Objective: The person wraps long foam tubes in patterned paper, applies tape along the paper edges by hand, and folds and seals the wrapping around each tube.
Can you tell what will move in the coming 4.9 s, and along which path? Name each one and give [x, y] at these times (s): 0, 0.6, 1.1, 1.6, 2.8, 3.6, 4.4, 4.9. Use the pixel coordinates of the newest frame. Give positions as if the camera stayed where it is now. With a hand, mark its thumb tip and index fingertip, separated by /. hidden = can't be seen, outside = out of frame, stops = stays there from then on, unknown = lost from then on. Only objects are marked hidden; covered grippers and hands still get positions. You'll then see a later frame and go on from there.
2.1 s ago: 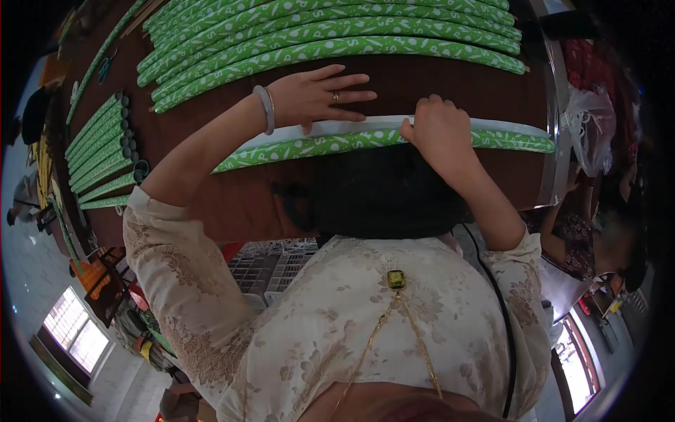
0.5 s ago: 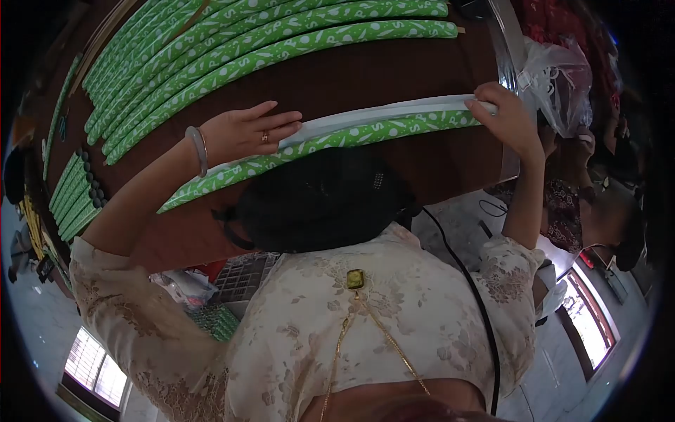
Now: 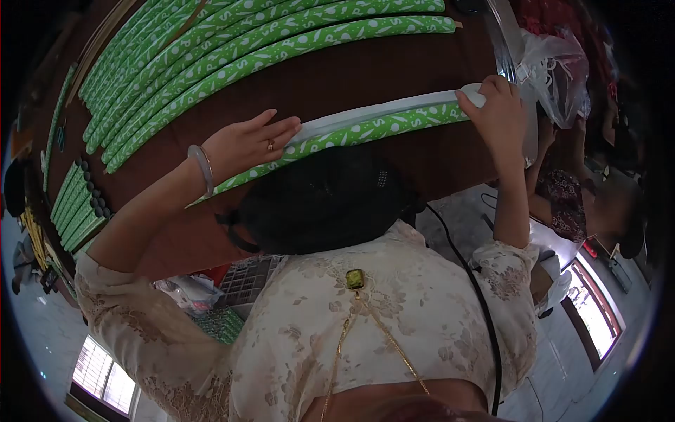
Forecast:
green patterned paper tube with white flap: [340, 134] [337, 134] [334, 134] [333, 133] [323, 136] [320, 140] stops
white tape roll: [475, 95] [476, 95] [488, 96] [488, 84] [480, 95] [476, 93] [470, 91] [470, 89]
left hand: [259, 145]/[277, 139] [262, 142]/[284, 139] [263, 138]/[288, 135] [271, 146]/[299, 129] [266, 138]/[290, 135] [267, 141]/[288, 137] [275, 141]/[300, 139] [279, 142]/[299, 138]
right hand: [464, 94]/[483, 91] [464, 94]/[483, 91] [477, 94]/[496, 90] [477, 84]/[496, 80] [470, 96]/[488, 93] [464, 93]/[484, 90] stops

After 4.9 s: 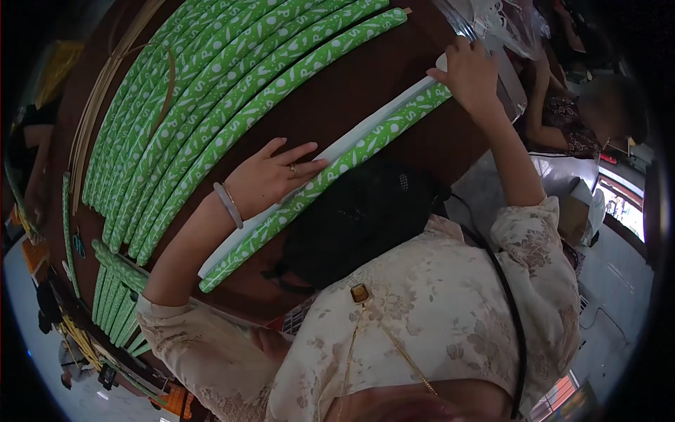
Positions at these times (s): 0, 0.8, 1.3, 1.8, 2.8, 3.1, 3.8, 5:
green patterned paper tube with white flap: [331, 170] [334, 168] [357, 155] [351, 160] stops
white tape roll: [444, 64] [451, 63] [449, 59] [458, 60] stops
left hand: [297, 184]/[313, 174] [307, 180]/[320, 166] [316, 178]/[331, 167] [318, 172]/[341, 150] [327, 165]/[340, 150] [344, 151]/[349, 144] [354, 137]/[388, 111] [367, 122]/[388, 107]
right hand: [435, 71]/[454, 57] [438, 74]/[462, 62] [446, 74]/[469, 59] [455, 74]/[472, 61] [446, 78]/[460, 62] stops

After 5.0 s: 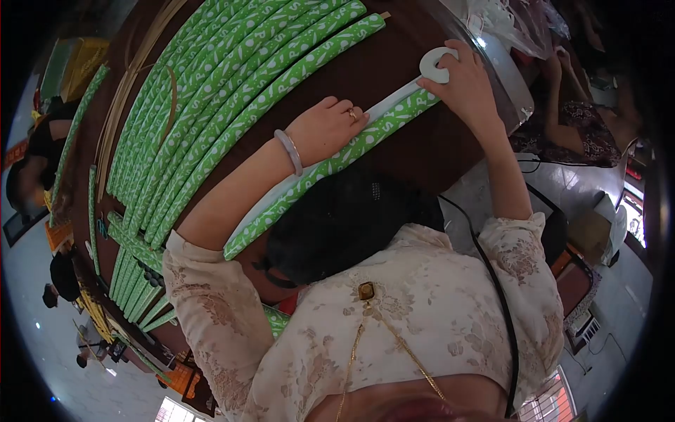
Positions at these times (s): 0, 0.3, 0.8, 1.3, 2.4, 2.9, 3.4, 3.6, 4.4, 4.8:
green patterned paper tube with white flap: [325, 164] [327, 163] [331, 160] [331, 159] [358, 145] [357, 147] [358, 147] stops
white tape roll: [437, 65] [436, 64] [436, 64] [442, 67] [484, 51] [483, 49] [484, 52] [483, 52] [488, 56] [487, 58]
left hand: [342, 131]/[364, 115] [348, 127]/[371, 113] [350, 126]/[374, 110] [348, 130]/[373, 114] [352, 124]/[383, 109] [357, 120]/[369, 115] [359, 122]/[382, 113] [356, 124]/[394, 106] [376, 111]/[402, 97] [383, 106]/[405, 94]
right hand: [426, 80]/[443, 65] [426, 81]/[443, 66] [426, 82]/[443, 66] [430, 82]/[452, 66] [474, 57]/[492, 50] [471, 54]/[489, 48] [474, 57]/[491, 50] [473, 57]/[491, 50] [475, 60]/[495, 55] [477, 63]/[494, 56]

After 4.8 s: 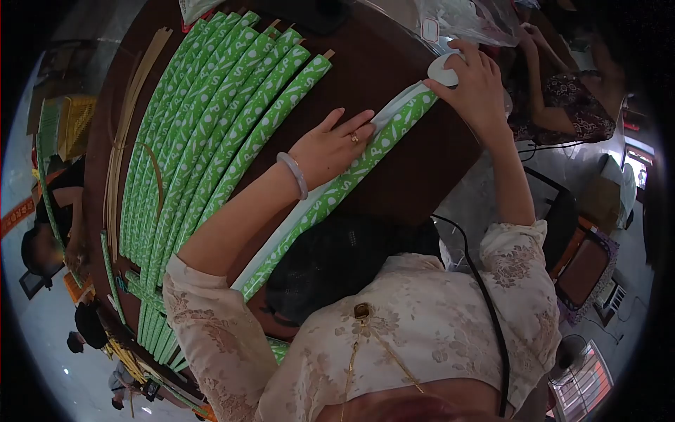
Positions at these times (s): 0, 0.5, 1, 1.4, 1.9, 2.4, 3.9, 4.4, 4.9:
green patterned paper tube with white flap: [330, 194] [330, 192] [332, 191] [331, 190] [332, 189] [330, 188] [323, 186] [321, 182] [323, 179]
left hand: [346, 150]/[365, 133] [338, 159]/[368, 132] [337, 163]/[372, 129] [336, 165]/[372, 128] [334, 162]/[390, 113] [352, 145]/[390, 115] [361, 131]/[402, 102] [398, 101]/[408, 86] [416, 85]/[411, 84]
right hand: [435, 80]/[452, 66] [433, 78]/[449, 64] [430, 82]/[451, 68] [429, 80]/[449, 63] [429, 79]/[449, 62] [432, 84]/[453, 67] [427, 68]/[443, 54] [438, 75]/[453, 62] [443, 82]/[458, 74]

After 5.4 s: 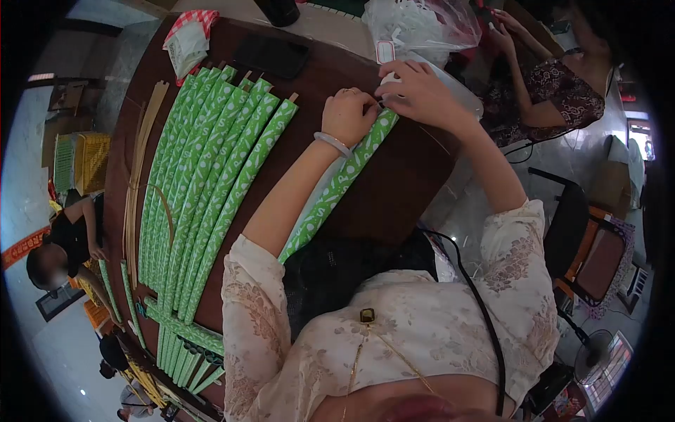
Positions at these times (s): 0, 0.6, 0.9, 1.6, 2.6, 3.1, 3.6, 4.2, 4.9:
green patterned paper tube with white flap: [320, 207] [320, 207] [320, 210] [326, 200] [304, 195] stops
white tape roll: [390, 83] hidden hidden hidden [396, 91] hidden hidden hidden [423, 83]
small bundle of long green patterned tubes: [198, 335] [198, 335] [198, 335] [198, 335] [198, 335] [198, 335] [227, 347] [203, 342] [196, 342]
left hand: [374, 108]/[371, 107] [374, 107]/[372, 107] [375, 108]/[371, 106] [373, 109]/[371, 108] [257, 249]/[245, 229] [230, 324]/[219, 320] [248, 340]/[234, 359] [228, 345]/[214, 353] [237, 292]/[230, 289]
right hand: [394, 102]/[391, 94] [386, 104]/[389, 100] [388, 105]/[387, 101] [390, 107]/[390, 103] [389, 98]/[387, 66] [399, 78]/[391, 58] [397, 68]/[393, 47] [387, 69]/[392, 41] [273, 226]/[267, 221]

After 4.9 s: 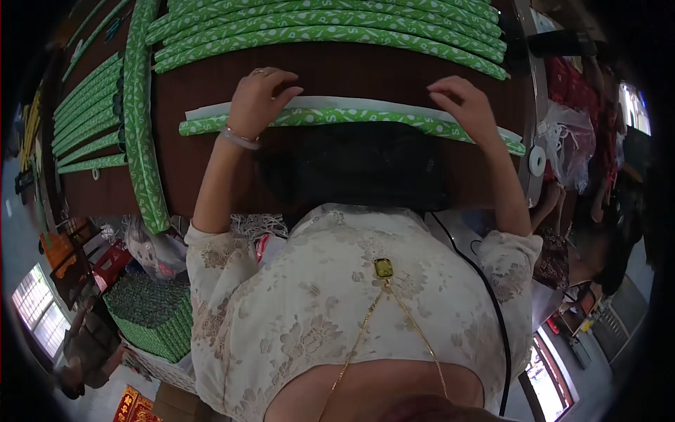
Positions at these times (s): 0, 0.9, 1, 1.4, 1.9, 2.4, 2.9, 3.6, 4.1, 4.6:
green patterned paper tube with white flap: [359, 112] [347, 116] [344, 116] [348, 114] [369, 96] [400, 96] [387, 100] [414, 112] stops
left hand: [296, 89]/[292, 79] [348, 106]/[343, 101] [346, 106]/[341, 101] [338, 103]/[333, 98] [332, 101]/[335, 93] [322, 96]/[325, 84] [301, 95]/[309, 68] [396, 204]/[410, 193] [413, 209]/[439, 200] [408, 203]/[438, 189]
right hand: [437, 97]/[434, 90] [378, 107]/[380, 104] [377, 107]/[380, 105] [404, 111]/[405, 107] [433, 119]/[435, 117] [431, 119]/[434, 111] [433, 118]/[438, 112] [500, 220]/[504, 215] [425, 263]/[433, 270] [501, 277]/[510, 283]

